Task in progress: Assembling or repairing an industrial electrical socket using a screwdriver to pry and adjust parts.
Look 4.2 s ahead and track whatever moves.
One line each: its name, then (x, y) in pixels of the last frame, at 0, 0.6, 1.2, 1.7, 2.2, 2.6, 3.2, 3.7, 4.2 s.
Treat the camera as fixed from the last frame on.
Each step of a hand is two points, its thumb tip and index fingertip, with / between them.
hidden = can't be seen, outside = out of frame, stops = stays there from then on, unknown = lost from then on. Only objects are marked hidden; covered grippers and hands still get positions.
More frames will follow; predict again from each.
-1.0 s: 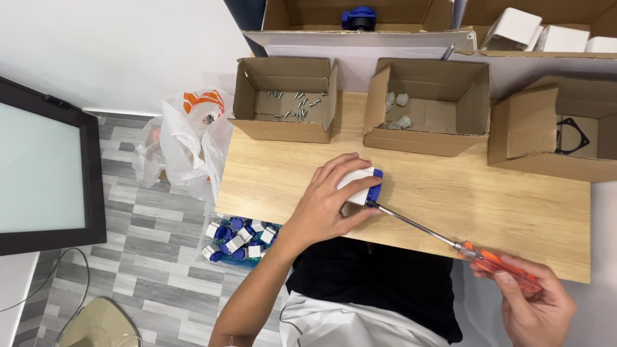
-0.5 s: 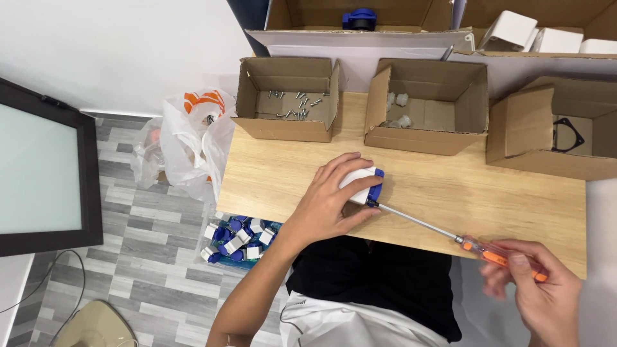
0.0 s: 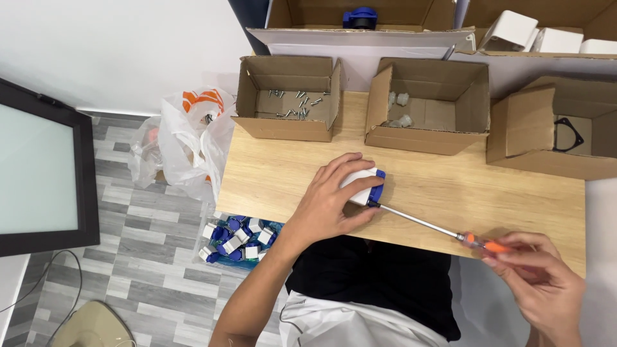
right hand: (490, 265)/(500, 258) (495, 260)/(502, 245) (496, 255)/(490, 247) (505, 258)/(488, 246) (486, 268)/(501, 262) (494, 258)/(482, 249) (490, 264)/(496, 242) (486, 268)/(494, 248) (500, 256)/(482, 255)

